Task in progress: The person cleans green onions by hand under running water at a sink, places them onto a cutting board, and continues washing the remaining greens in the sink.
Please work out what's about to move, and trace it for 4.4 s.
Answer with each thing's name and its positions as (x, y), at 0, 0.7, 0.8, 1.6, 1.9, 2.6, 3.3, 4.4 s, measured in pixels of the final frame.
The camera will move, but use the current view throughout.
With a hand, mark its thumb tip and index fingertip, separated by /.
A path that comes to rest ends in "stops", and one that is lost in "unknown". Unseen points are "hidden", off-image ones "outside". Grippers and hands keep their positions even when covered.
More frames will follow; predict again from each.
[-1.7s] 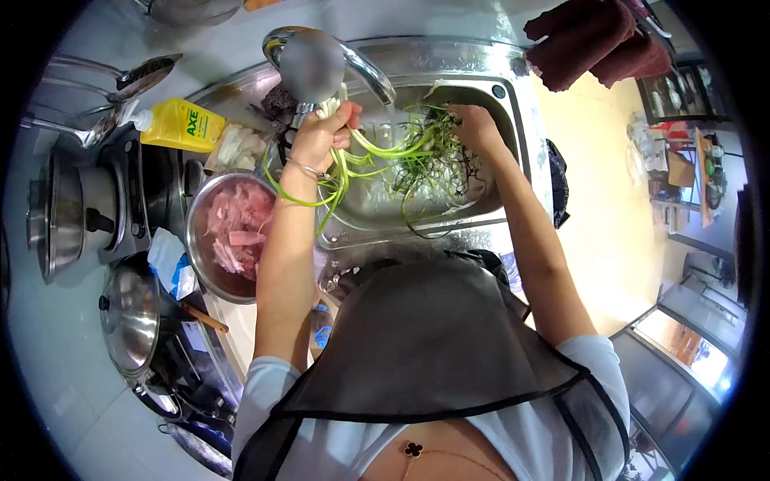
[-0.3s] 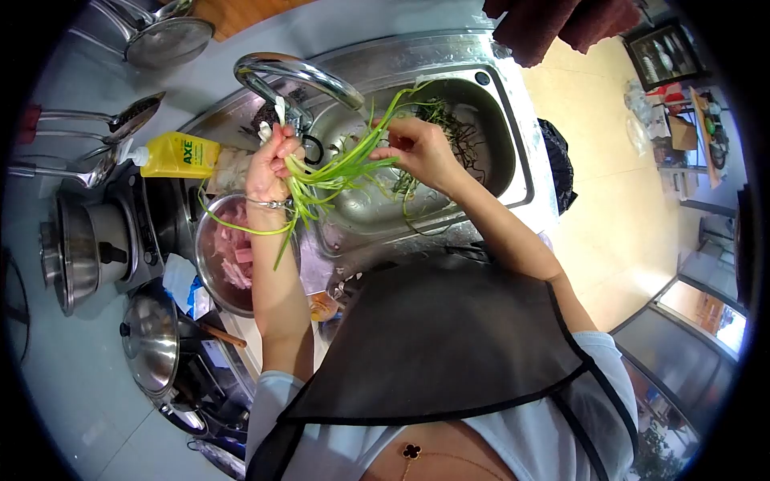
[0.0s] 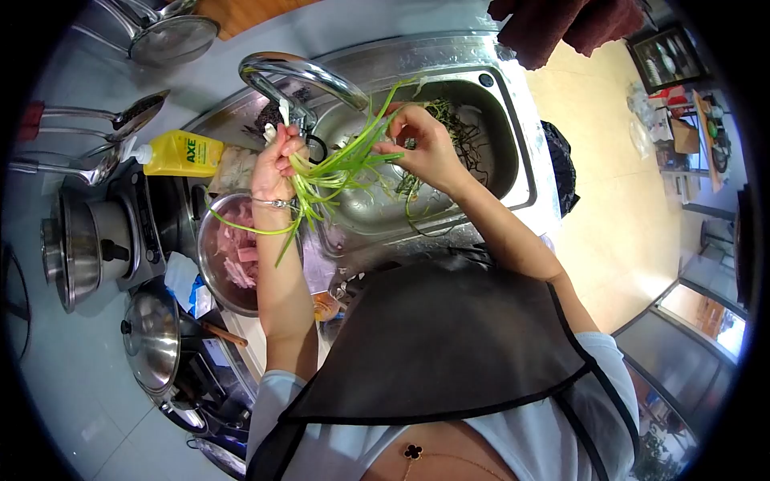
bunch of green onions: (310, 176) (289, 182) (290, 181) (285, 199) (296, 197) (292, 206) (294, 204) (354, 171)
left hand: (276, 126)/(291, 131) (259, 141)/(268, 144) (262, 138)/(271, 140) (258, 152)/(266, 157) (268, 146)/(276, 155) (267, 157)/(277, 168) (265, 153)/(280, 167) (375, 139)/(378, 126)
right hand: (380, 144)/(383, 127) (455, 100)/(452, 107) (432, 113)/(434, 123) (453, 125)/(450, 119) (386, 165)/(377, 146) (467, 117)/(465, 112) (419, 155)/(410, 149) (359, 126)/(353, 118)

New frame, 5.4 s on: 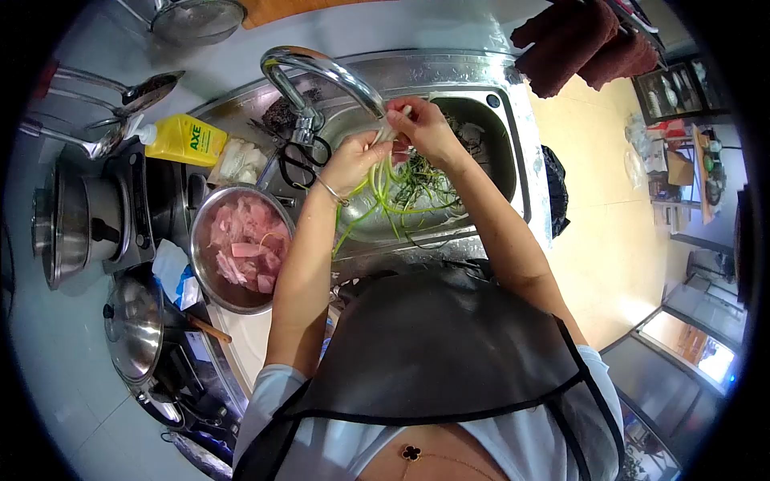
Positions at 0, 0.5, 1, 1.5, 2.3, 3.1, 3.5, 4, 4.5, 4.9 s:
bunch of green onions: (381, 172) (388, 175) (371, 174) (382, 134) (504, 137) (380, 174) (390, 159) (378, 153) (447, 199) (370, 353)
left hand: (392, 147)/(400, 142) (388, 152)/(396, 143) (333, 98)/(376, 106) (390, 146)/(388, 144) (302, 156)/(312, 141) (374, 116)/(347, 89) (352, 88)/(386, 84) (298, 121)/(270, 142) (364, 144)/(362, 134) (390, 352)/(374, 329)
right hand: (389, 116)/(386, 117) (379, 139)/(375, 134) (358, 145)/(360, 134) (406, 85)/(406, 82) (530, 96)/(537, 101) (379, 133)/(382, 126) (382, 117)/(383, 104) (383, 120)/(385, 111) (454, 163)/(455, 158) (366, 355)/(353, 348)

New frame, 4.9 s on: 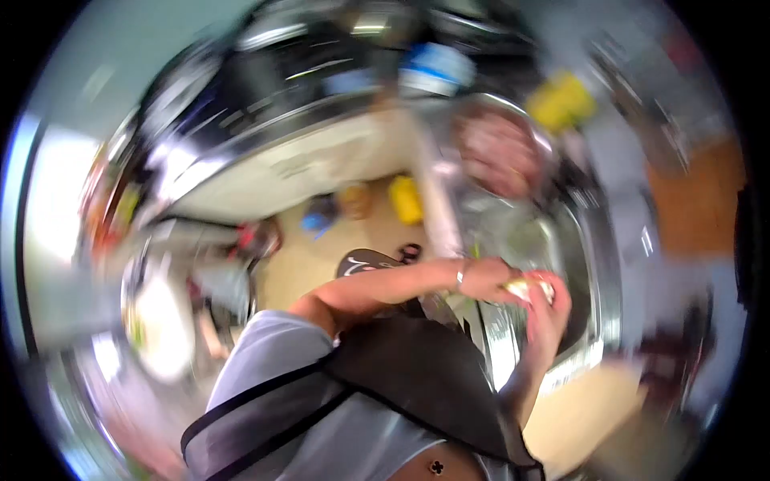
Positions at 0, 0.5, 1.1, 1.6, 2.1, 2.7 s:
bunch of green onions: (511, 287) (148, 342) (139, 308) hidden hidden hidden
left hand: (516, 305)/(520, 286) (153, 338)/(152, 341) (150, 310)/(134, 305) (243, 247)/(241, 230) (545, 272)/(549, 261) (520, 261)/(527, 245)
right hand: (532, 286)/(536, 273) (358, 299)/(356, 293) (333, 335)/(336, 333) (500, 353)/(506, 351) (565, 302)/(569, 323) (520, 306)/(527, 299)

